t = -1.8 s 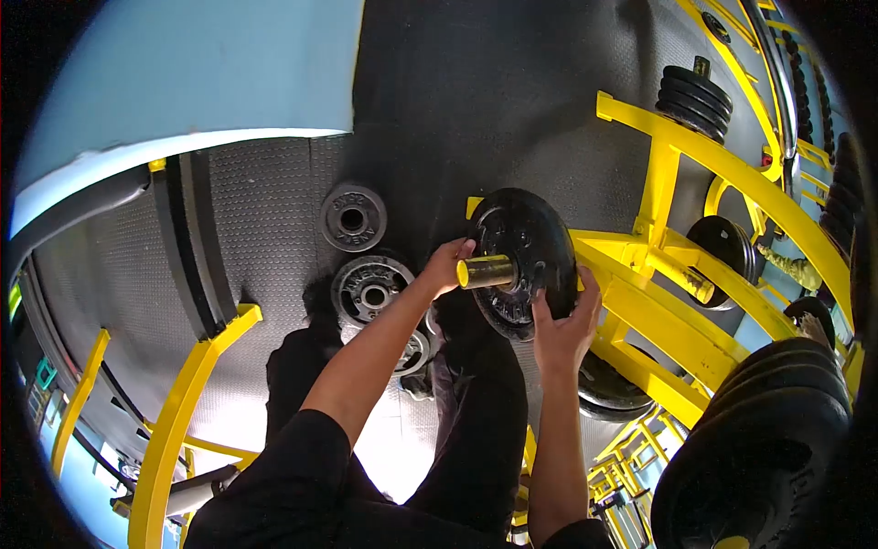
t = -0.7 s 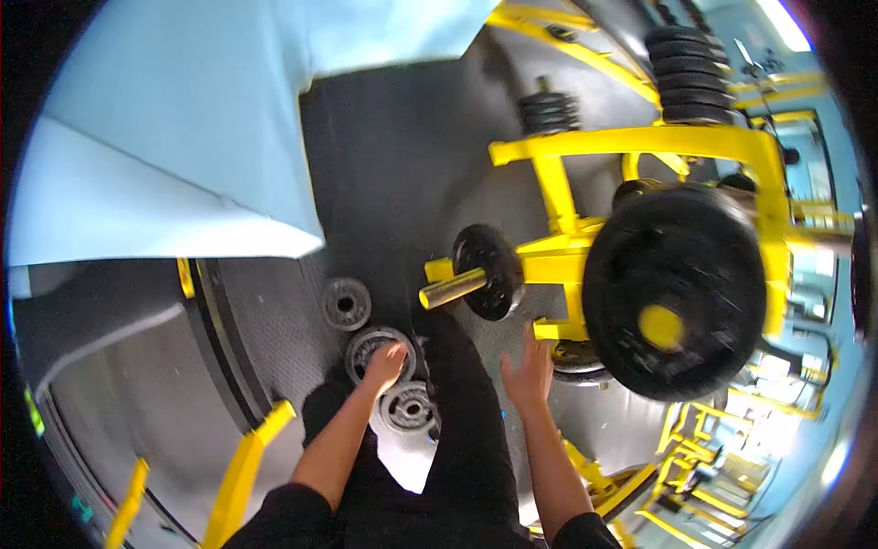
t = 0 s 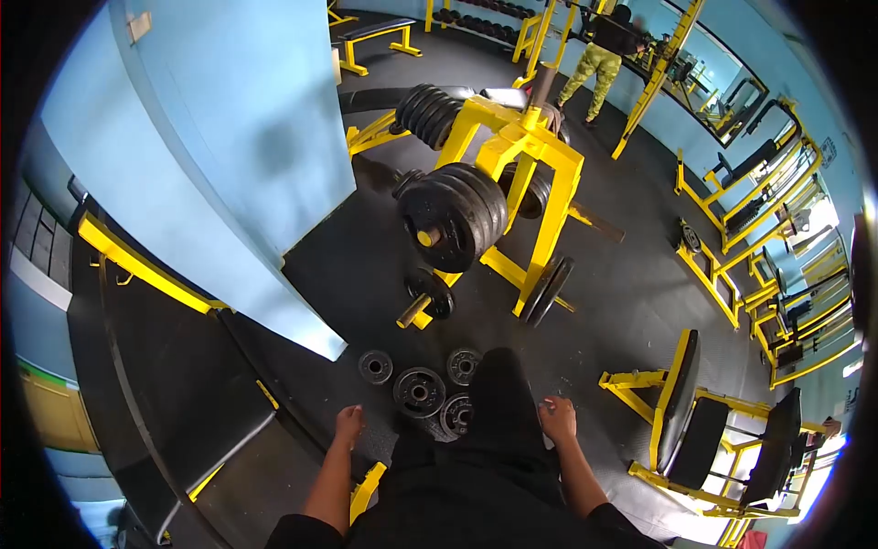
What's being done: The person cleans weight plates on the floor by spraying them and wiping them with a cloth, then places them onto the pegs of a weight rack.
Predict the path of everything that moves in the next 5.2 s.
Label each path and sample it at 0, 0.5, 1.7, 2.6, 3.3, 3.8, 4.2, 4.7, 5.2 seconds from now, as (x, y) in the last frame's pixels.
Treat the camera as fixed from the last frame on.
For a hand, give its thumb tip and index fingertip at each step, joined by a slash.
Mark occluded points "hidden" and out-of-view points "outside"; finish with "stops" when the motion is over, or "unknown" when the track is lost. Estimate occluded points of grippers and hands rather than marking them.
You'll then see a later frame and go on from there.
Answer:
blue spray bottle: (519, 386) (519, 386) (519, 386) (500, 437) (498, 432) (499, 431) (498, 425) (495, 389) (493, 389)
left hand: (360, 405)/(362, 408) (405, 477)/(405, 474) (463, 423)/(454, 417) (470, 428)/(454, 419) (468, 431)/(453, 422) (469, 429)/(454, 421) (469, 427)/(455, 420) (470, 422)/(459, 419) (465, 419)/(453, 413)
right hand: (540, 408)/(547, 400) (538, 428)/(534, 420) (534, 389)/(537, 373) (489, 439)/(484, 435) (484, 430)/(482, 425) (484, 427)/(482, 425) (488, 421)/(488, 413) (495, 391)/(499, 382) (491, 438)/(494, 427)

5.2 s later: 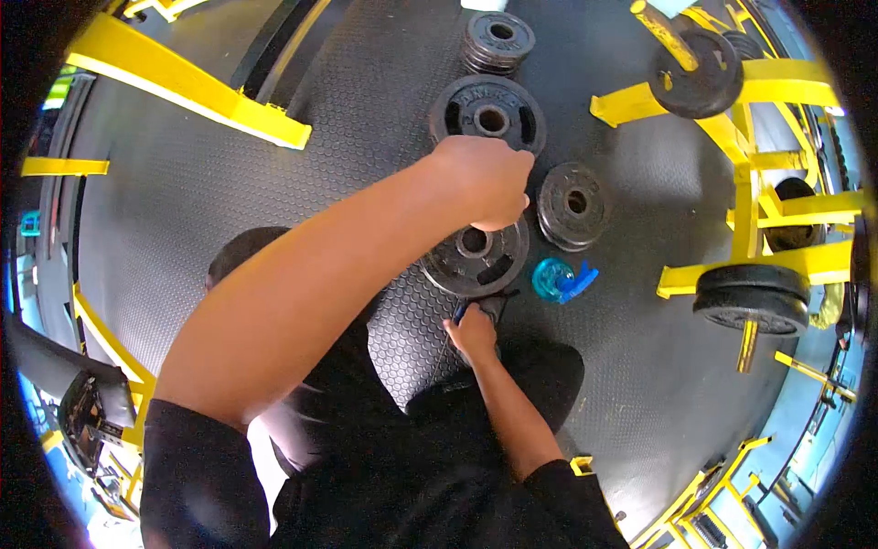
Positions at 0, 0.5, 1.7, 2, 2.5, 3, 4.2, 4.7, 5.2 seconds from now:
blue and grey cloth: (480, 313) (509, 236) (458, 224) (489, 195) (525, 209) (489, 190) (565, 384) (594, 484) (600, 293)
left hand: (519, 203)/(515, 165) (484, 203)/(476, 169) (415, 220)/(439, 193) (411, 219)/(435, 195) (411, 220)/(441, 197) (399, 212)/(423, 184) (407, 193)/(449, 168) (443, 294)/(459, 263) (458, 293)/(448, 249)
right hand: (444, 318)/(469, 317) (460, 293)/(469, 273) (424, 287)/(445, 262) (443, 216)/(473, 202) (484, 261)/(517, 261) (438, 200)/(473, 192) (472, 302)/(481, 301) (543, 325)/(553, 304) (499, 302)/(521, 307)

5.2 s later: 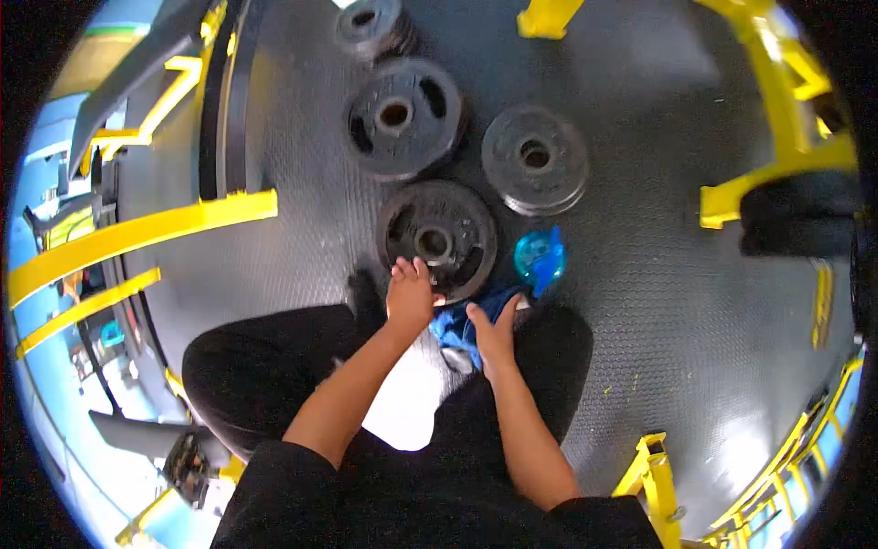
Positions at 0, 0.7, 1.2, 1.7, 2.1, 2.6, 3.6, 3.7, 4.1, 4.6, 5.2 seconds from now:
black weight plate with grip slots: (436, 243) (435, 242) (442, 241) (434, 288) (427, 238) (426, 252) stops
blue spray bottle: (540, 258) (540, 258) (540, 258) (540, 258) (540, 258) (540, 258) (515, 252) (510, 251) (493, 265) (443, 378) (454, 408)
blue and grey cloth: (466, 327) (465, 317) (465, 323) (488, 318) (453, 254) (472, 251) (403, 353) (408, 335) (399, 344) (389, 341) (336, 376)
left hand: (440, 300)/(415, 260) (413, 290)/(406, 255) (387, 259)/(393, 246) (378, 328)/(381, 283) (384, 224)/(375, 218) (388, 249)/(383, 229) (399, 356)/(394, 334) (408, 349)/(398, 327) (406, 359)/(394, 339) (388, 352)/(383, 330) (352, 390)/(336, 372)
right hand: (469, 306)/(515, 295) (481, 297)/(471, 273) (478, 299)/(470, 280) (517, 305)/(487, 273) (466, 241)/(490, 209) (497, 257)/(514, 260) (534, 275)/(568, 251) (503, 270)/(550, 242) (484, 267)/(505, 240) (431, 377)/(446, 335) (425, 389)/(434, 372)

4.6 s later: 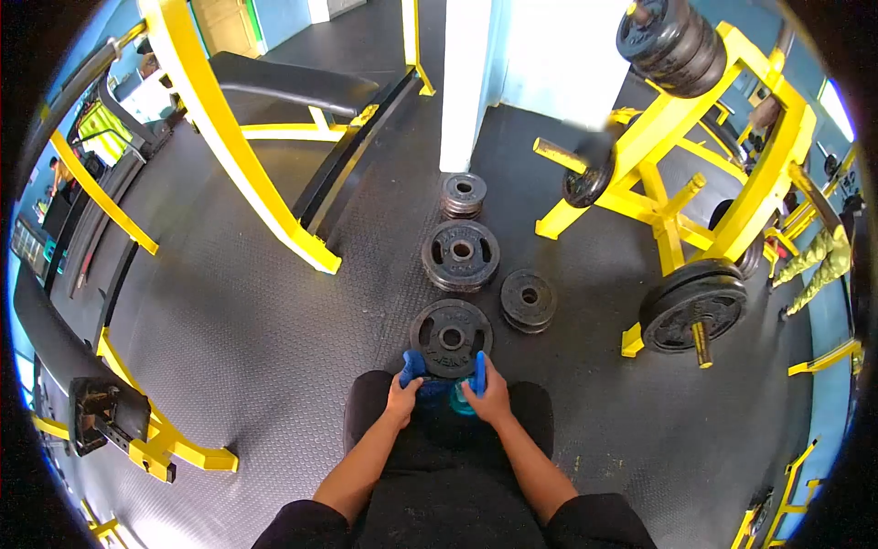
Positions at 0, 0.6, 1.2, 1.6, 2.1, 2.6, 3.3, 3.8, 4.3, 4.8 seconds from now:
blue spray bottle: (468, 391) (457, 433) (449, 422) (449, 415) (444, 420) (459, 410) (552, 389) stops
blue and grey cloth: (418, 376) (383, 377) (388, 368) (387, 368) (389, 367) (392, 368) (418, 372) (406, 345) (438, 355) (472, 351)
left hand: (421, 378)/(412, 371) (395, 388)/(378, 378) (394, 377)/(379, 371) (392, 374)/(377, 369) (391, 374)/(378, 370) (394, 374)/(381, 369) (407, 370)/(397, 360) (390, 333)/(387, 328) (435, 338)/(440, 334) (454, 356)/(466, 350)
right hand: (464, 385)/(481, 358) (449, 402)/(455, 394) (442, 389)/(447, 391) (451, 383)/(456, 381) (440, 390)/(445, 389) (466, 376)/(471, 375) (554, 388)/(568, 382) (563, 401)/(589, 395) (459, 364)/(465, 351) (498, 340)/(501, 339)

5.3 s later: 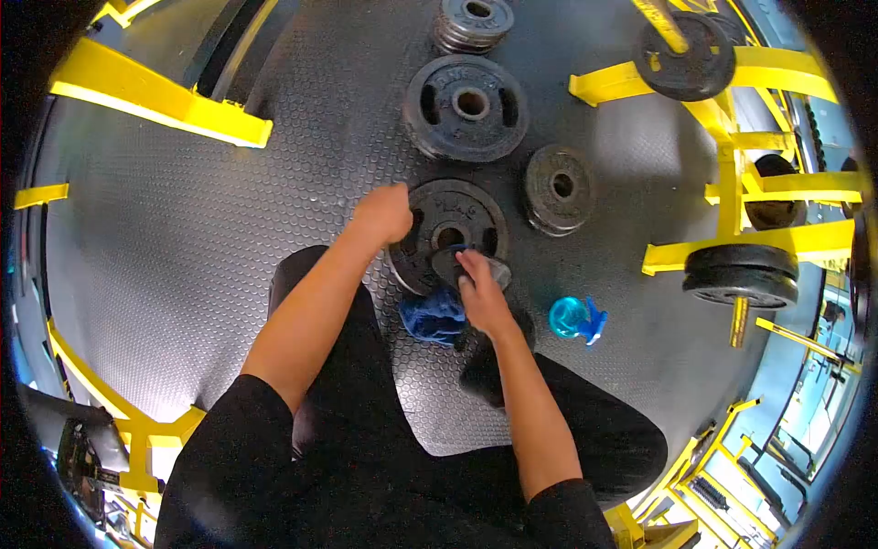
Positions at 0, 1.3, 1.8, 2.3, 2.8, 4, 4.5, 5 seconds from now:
black weight plate with grip slots: (449, 237) (440, 239) (446, 237) (449, 240) (443, 238) (449, 240) (444, 241) (444, 303)
blue and grey cloth: (450, 295) (450, 249) (434, 275) (415, 252) (464, 247) (528, 247) stops
left hand: (409, 206)/(405, 195) (417, 209)/(408, 218) (405, 185)/(394, 188) (407, 171)/(392, 163) (407, 184)/(393, 168) (419, 207)/(406, 187) (405, 230)/(390, 196) (400, 287)/(388, 254)
right hand: (460, 277)/(469, 250) (449, 211)/(494, 193) (420, 297)/(427, 257) (402, 211)/(415, 176) (492, 234)/(510, 245) (533, 283)/(526, 256) (483, 248)/(507, 238) (491, 317)/(512, 303)

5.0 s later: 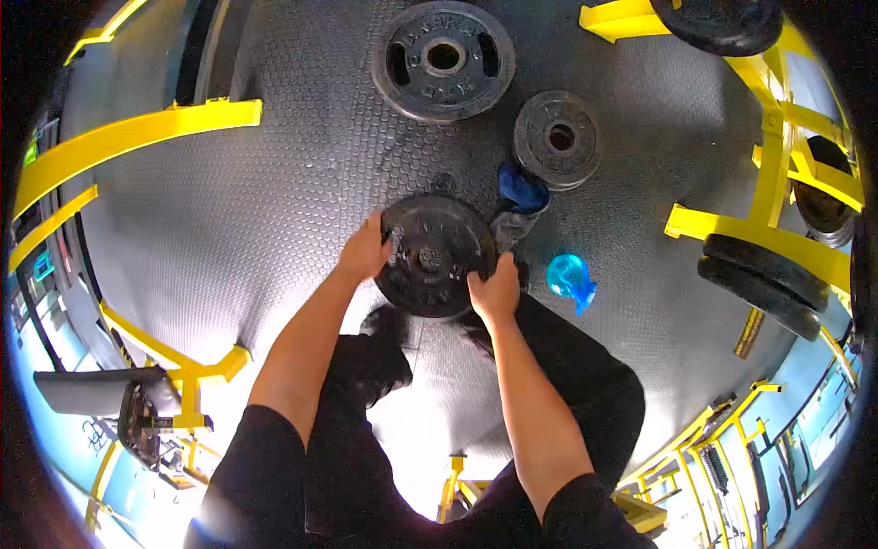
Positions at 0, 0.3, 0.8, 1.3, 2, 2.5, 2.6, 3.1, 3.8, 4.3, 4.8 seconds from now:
black weight plate with grip slots: (434, 257) (438, 352) (501, 219) outside outside outside outside (694, 23) outside outside hidden
left hand: (388, 244)/(377, 213) (384, 342)/(368, 305) (381, 164)/(354, 92) outside outside outside outside (656, 24)/(635, 11) (607, 22)/(591, 31) (408, 43)/(402, 66) (435, 407)/(426, 384)
right hand: (474, 275)/(499, 261) (494, 371)/(529, 356) (684, 218)/(726, 118) unknown

